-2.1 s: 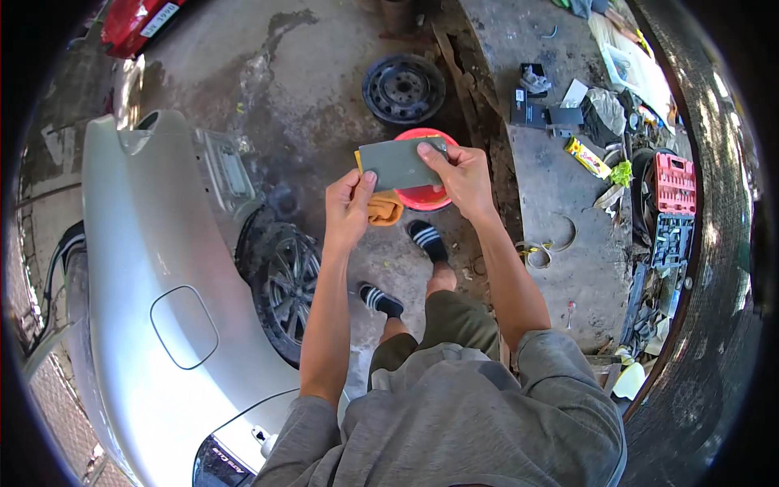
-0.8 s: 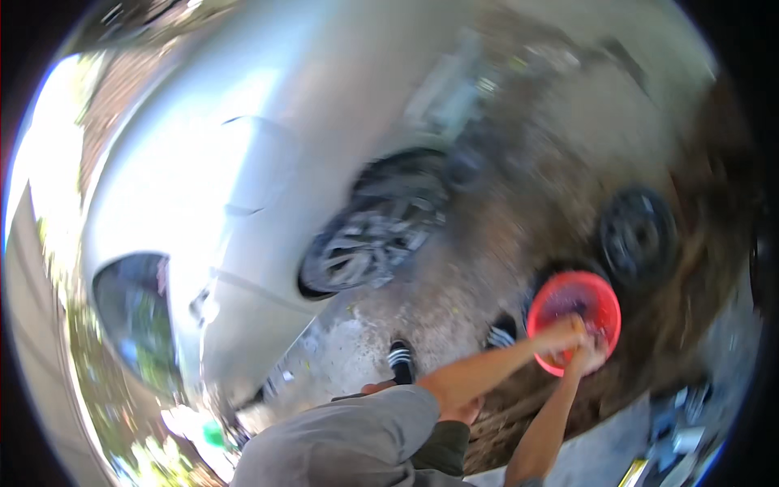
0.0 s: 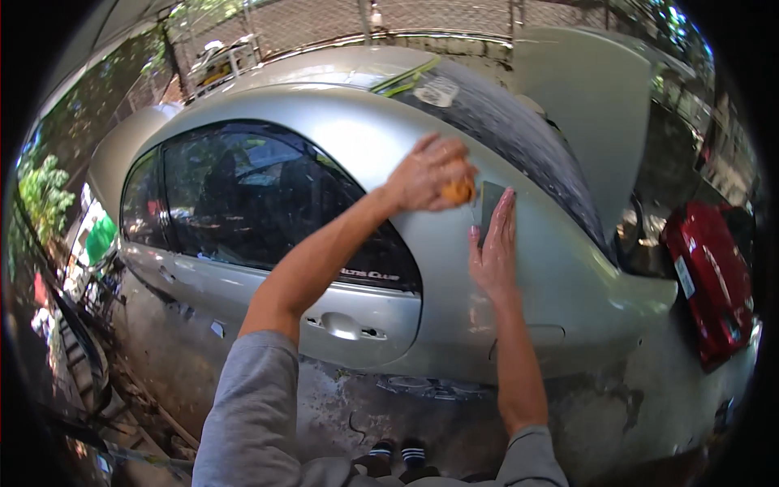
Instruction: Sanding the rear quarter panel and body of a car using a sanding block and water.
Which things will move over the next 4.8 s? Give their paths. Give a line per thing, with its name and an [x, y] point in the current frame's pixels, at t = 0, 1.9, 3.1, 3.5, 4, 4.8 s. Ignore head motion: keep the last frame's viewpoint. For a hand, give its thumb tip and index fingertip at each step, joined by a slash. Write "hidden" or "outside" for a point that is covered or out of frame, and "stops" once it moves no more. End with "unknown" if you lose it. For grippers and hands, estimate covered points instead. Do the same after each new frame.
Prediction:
grey sandpaper on yellow sanding block: [494, 209] [394, 175] hidden [250, 103] hidden hidden
orange cloth: [456, 189] hidden [197, 104] [201, 102] stops
left hand: [451, 190]/[460, 158] [309, 70]/[305, 71] [199, 100]/[201, 97] [204, 98]/[202, 97] stops
right hand: [485, 229]/[516, 196] [370, 209]/[371, 172] [274, 91]/[282, 84] [243, 102]/[252, 98] [246, 104]/[254, 97] [290, 95]/[299, 94]

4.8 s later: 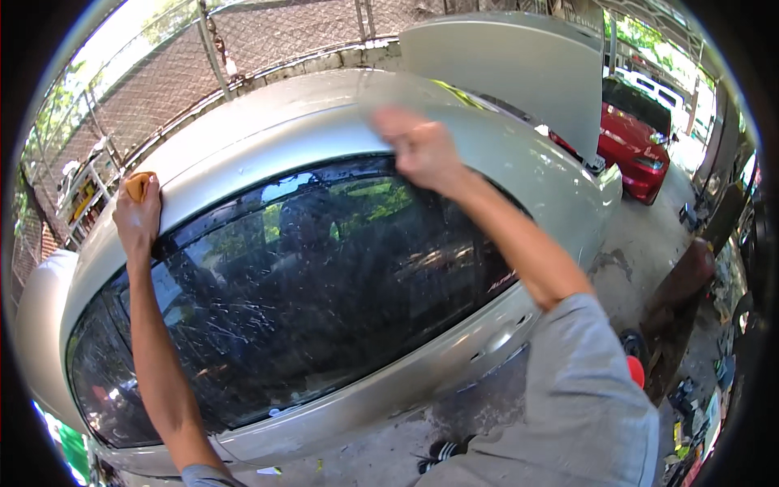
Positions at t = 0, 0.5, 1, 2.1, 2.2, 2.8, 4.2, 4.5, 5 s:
grey sandpaper on yellow sanding block: hidden hidden [383, 121] [204, 180] [196, 183] hidden hidden hidden [438, 130]
orange cloth: [138, 186] [135, 194] [132, 195] [142, 174] [143, 175] [211, 105] [156, 176] [145, 182] [126, 189]
left hand: [150, 176]/[139, 178] [147, 182]/[137, 184] [142, 184]/[135, 187] [154, 168]/[146, 173] [154, 171]/[146, 176] [221, 115]/[220, 113] [171, 170]/[168, 163] [161, 173]/[160, 170] [145, 175]/[142, 174]
right hand: [376, 118]/[371, 119] [432, 116]/[419, 108] [411, 145]/[399, 116] [239, 208]/[199, 173] [237, 208]/[199, 172] [229, 189]/[235, 146] [479, 114]/[488, 118] [475, 122]/[482, 124] [463, 148]/[480, 131]

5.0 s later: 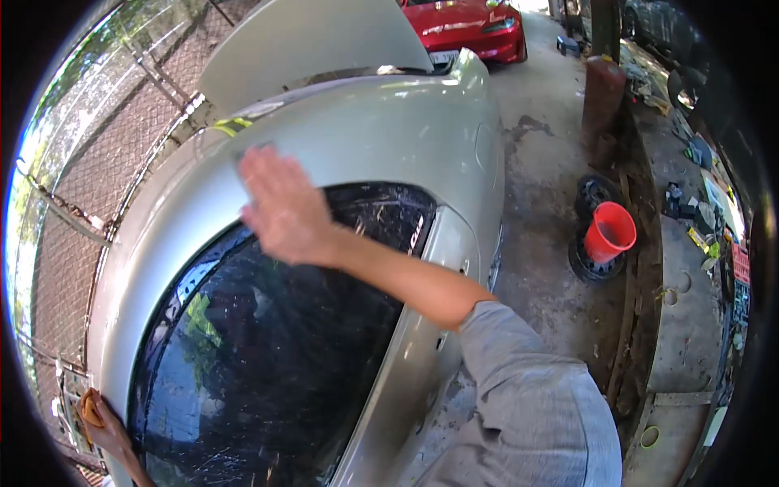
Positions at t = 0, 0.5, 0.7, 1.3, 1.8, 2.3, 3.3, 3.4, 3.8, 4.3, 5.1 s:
grey sandpaper on yellow sanding block: [252, 167] hidden hidden hidden [118, 405] [106, 382] [124, 391] [121, 309] [116, 379] [121, 435] hidden
orange cloth: [90, 409] [92, 391] [90, 430] [79, 298] [104, 444] [115, 471] [92, 399] [109, 432] [81, 405] [82, 422] outside
left hand: [91, 389]/[90, 387] [93, 381]/[90, 378] [94, 401]/[92, 395] [89, 313]/[95, 308] [110, 450]/[100, 438] [118, 471]/[108, 467] [97, 404]/[90, 393] [111, 432]/[101, 424] [88, 409]/[87, 401] [91, 428]/[90, 421] outside/[119, 486]
right hand: [285, 163]/[294, 131] [367, 124]/[375, 112] [245, 194]/[249, 164] [120, 385]/[107, 339] [115, 411]/[112, 395] [114, 397]/[111, 384] [119, 384]/[117, 371] [121, 333]/[123, 317] [114, 388]/[106, 355] [119, 441]/[108, 410] [120, 441]/[108, 411]

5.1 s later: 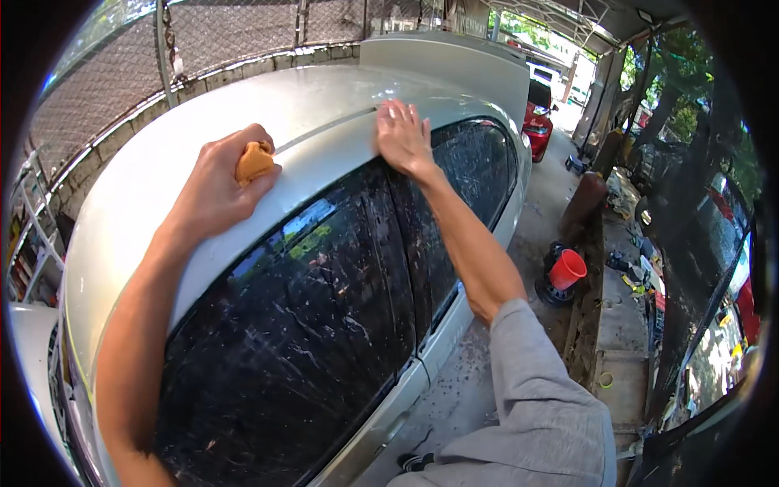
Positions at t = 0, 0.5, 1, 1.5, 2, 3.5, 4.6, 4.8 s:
orange cloth: [254, 162] [246, 181] [220, 185] [194, 186] [339, 79] [120, 215] [250, 125] [209, 150]
left hand: [275, 171]/[267, 157] [266, 200]/[255, 168] [241, 204]/[231, 177] [218, 187]/[217, 174] [336, 98]/[330, 91] [137, 208]/[135, 212] [237, 153]/[242, 140] [208, 173]/[203, 168]
right hand: [365, 129]/[371, 109] [396, 111]/[402, 103] [427, 100]/[426, 98] [378, 120]/[382, 108] [283, 176]/[297, 139] [356, 125]/[364, 115] [239, 204]/[261, 161] [180, 279]/[188, 223]

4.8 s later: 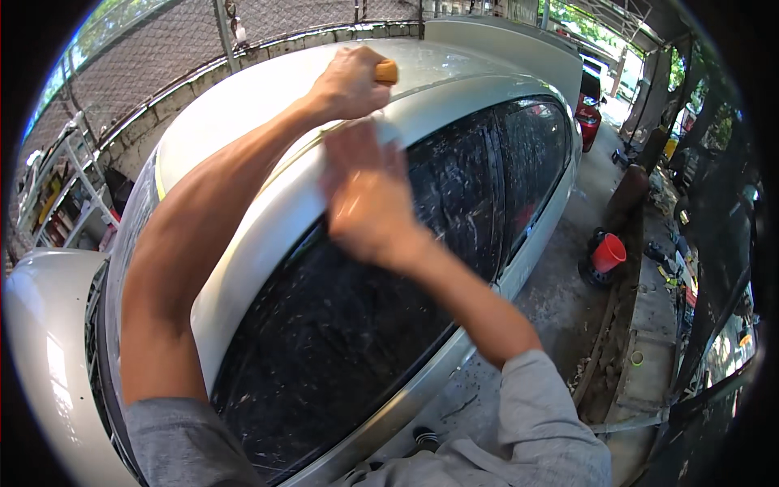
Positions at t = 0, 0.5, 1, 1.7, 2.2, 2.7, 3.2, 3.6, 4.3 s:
grey sandpaper on yellow sanding block: hidden [335, 171] [474, 93] [445, 109] [410, 110] [362, 146] [297, 204] [240, 264] [238, 332]
orange cloth: [385, 73] [216, 156] [207, 162] [176, 177] [205, 158] [333, 111] [198, 186] [210, 180] [211, 179]
left hand: [382, 89]/[374, 86] [229, 154]/[230, 140] [224, 159]/[224, 146] [200, 170]/[201, 157] [222, 157]/[229, 137] [311, 148]/[308, 133] [214, 190]/[210, 169] stops
right hand: [343, 165]/[357, 123] [350, 162]/[362, 122] [451, 99]/[455, 83] [457, 110]/[458, 86] [410, 129]/[420, 93] [300, 213]/[295, 193] [245, 260]/[248, 249] [235, 288]/[233, 260] [239, 340]/[225, 309]

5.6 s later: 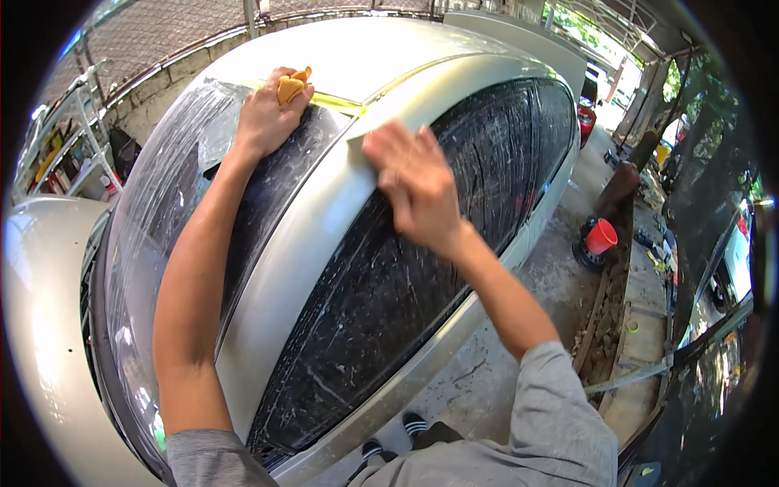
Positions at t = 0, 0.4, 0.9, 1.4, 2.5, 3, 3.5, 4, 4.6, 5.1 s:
grey sandpaper on yellow sanding block: [370, 153] [379, 123] [437, 100] [421, 82] [358, 112] [386, 124] [542, 69] [385, 75] [531, 64] [479, 56]
orange cloth: [291, 86] [280, 97] [302, 167] [293, 166] [242, 173] [171, 254] [129, 259] [217, 143] [108, 238] [159, 177]
left hand: [308, 86]/[293, 72] [300, 102]/[290, 96] [320, 141]/[294, 141] [307, 137]/[281, 142] [260, 141]/[237, 152] [188, 208]/[171, 209] [133, 221]/[126, 247] [238, 117]/[214, 134] [125, 198]/[112, 231] [144, 156]/[123, 183]
right hand: [379, 147]/[366, 123] [390, 136]/[375, 109] [438, 110]/[428, 84] [419, 91]/[411, 77] [367, 128]/[353, 102] [401, 139]/[387, 112] [540, 76]/[536, 65] [397, 94]/[378, 68] [533, 66]/[526, 60] [483, 67]/[471, 51]

